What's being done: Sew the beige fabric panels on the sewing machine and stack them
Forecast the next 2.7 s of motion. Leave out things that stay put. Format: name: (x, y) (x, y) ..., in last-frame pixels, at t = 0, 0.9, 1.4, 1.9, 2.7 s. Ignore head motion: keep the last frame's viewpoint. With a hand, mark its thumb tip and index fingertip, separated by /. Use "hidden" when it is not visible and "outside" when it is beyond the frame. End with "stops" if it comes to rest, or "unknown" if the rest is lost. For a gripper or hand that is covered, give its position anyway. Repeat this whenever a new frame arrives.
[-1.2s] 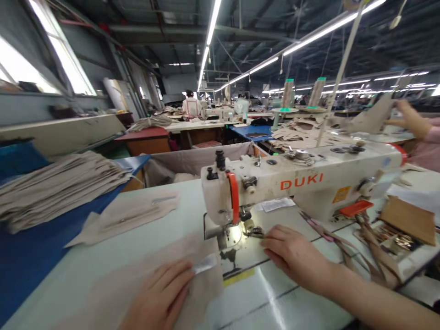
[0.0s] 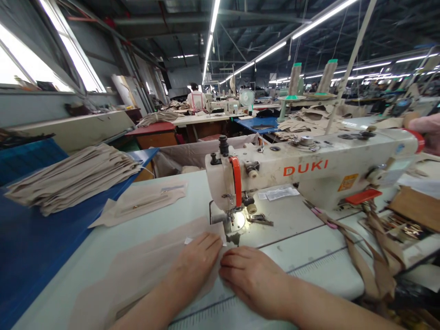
beige zippered fabric panel: (150, 273) (151, 271) (161, 268) (171, 252) (172, 247)
white satin label: (205, 241) (203, 243) (208, 242) (213, 229) (213, 226)
left hand: (212, 249)/(223, 250) (212, 253)/(224, 247) (221, 254)/(230, 240) (228, 239)/(235, 229) (229, 236)/(236, 227)
right hand: (225, 283)/(220, 282) (230, 258)/(227, 256) (232, 244)/(235, 245) (238, 234)/(238, 234) (238, 232)/(238, 234)

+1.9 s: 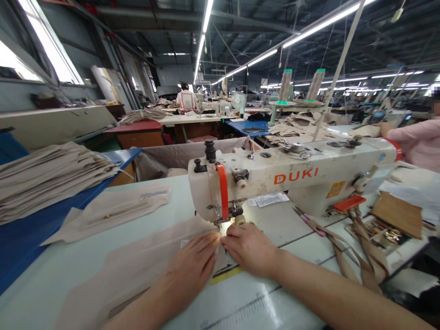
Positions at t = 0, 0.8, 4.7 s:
beige zippered fabric panel: (146, 273) (148, 267) (109, 298)
white satin label: (198, 242) (198, 239) (178, 262)
left hand: (214, 254)/(223, 241) (215, 250)/(224, 239) (153, 270)/(161, 243)
right hand: (226, 246)/(226, 247) (226, 244)/(226, 246) (285, 202)/(278, 198)

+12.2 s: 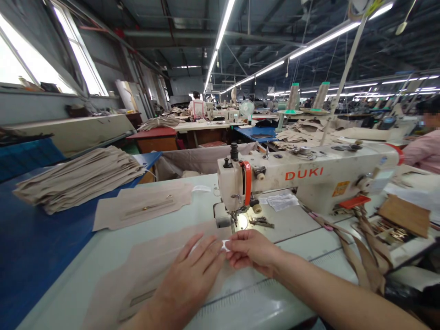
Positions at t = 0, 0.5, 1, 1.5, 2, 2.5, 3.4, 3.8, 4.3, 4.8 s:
beige zippered fabric panel: (153, 275) (159, 272) (161, 266) (162, 266) (162, 265) (161, 269) (173, 255) (175, 248) (176, 245) (177, 244)
white satin label: (223, 247) (207, 246) (210, 248) (209, 247) (209, 247) (208, 247) (214, 234) (214, 231) (215, 229) (215, 227)
left hand: (214, 263)/(227, 255) (218, 248)/(226, 252) (219, 251)/(230, 253) (220, 251)/(231, 251) (220, 250)/(231, 252) (225, 261)/(232, 246) (232, 244)/(237, 230) (233, 239)/(237, 227) (233, 240)/(238, 226) (233, 235)/(235, 224)
right hand: (219, 244)/(226, 247) (236, 268)/(229, 266) (234, 286)/(228, 275) (234, 286)/(229, 277) (234, 285)/(228, 277) (235, 254)/(233, 251) (240, 235)/(240, 237) stops

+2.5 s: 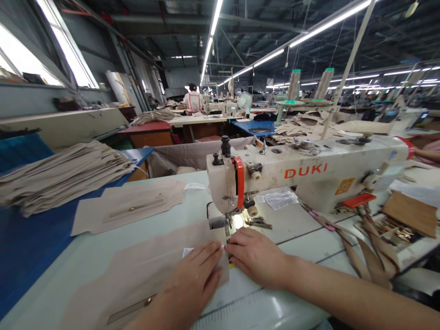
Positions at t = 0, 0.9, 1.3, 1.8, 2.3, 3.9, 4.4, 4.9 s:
beige zippered fabric panel: (146, 280) (161, 262) (163, 253) (165, 250) (166, 249) (101, 176) (121, 208) (121, 208)
white satin label: (201, 251) (207, 236) (207, 233) (207, 232) (207, 229) hidden (192, 192) (192, 192)
left hand: (217, 268)/(225, 251) (226, 248)/(232, 232) (227, 243)/(232, 229) (227, 243)/(233, 228) (227, 238)/(230, 225) (112, 191)/(106, 179) outside unknown
right hand: (229, 260)/(227, 256) (235, 238)/(235, 239) (235, 234)/(236, 237) (235, 236)/(238, 238) (235, 235)/(238, 238) (234, 255)/(228, 259) unknown

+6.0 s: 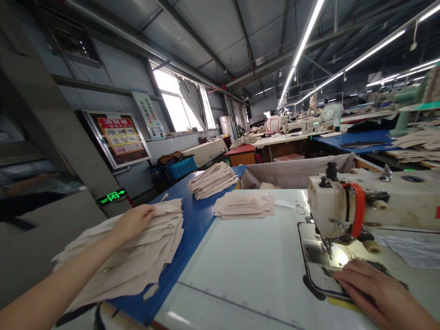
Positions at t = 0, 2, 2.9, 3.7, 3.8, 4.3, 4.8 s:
beige zippered fabric panel: (117, 236) (261, 259) (261, 258) (263, 252) stops
white satin label: hidden (314, 280) (319, 265) (304, 251) (305, 252) stops
left hand: (154, 208)/(154, 213) (317, 277)/(320, 271) (312, 266)/(324, 270) (315, 260)/(324, 270) (317, 259)/(325, 273) (316, 262)/(326, 272) (311, 267)/(327, 268)
right hand: (341, 284)/(331, 281) (325, 286)/(329, 294) (306, 249)/(315, 263) (338, 303)/(328, 297) (338, 304)/(328, 297) (337, 303)/(328, 295) (338, 290)/(332, 287)

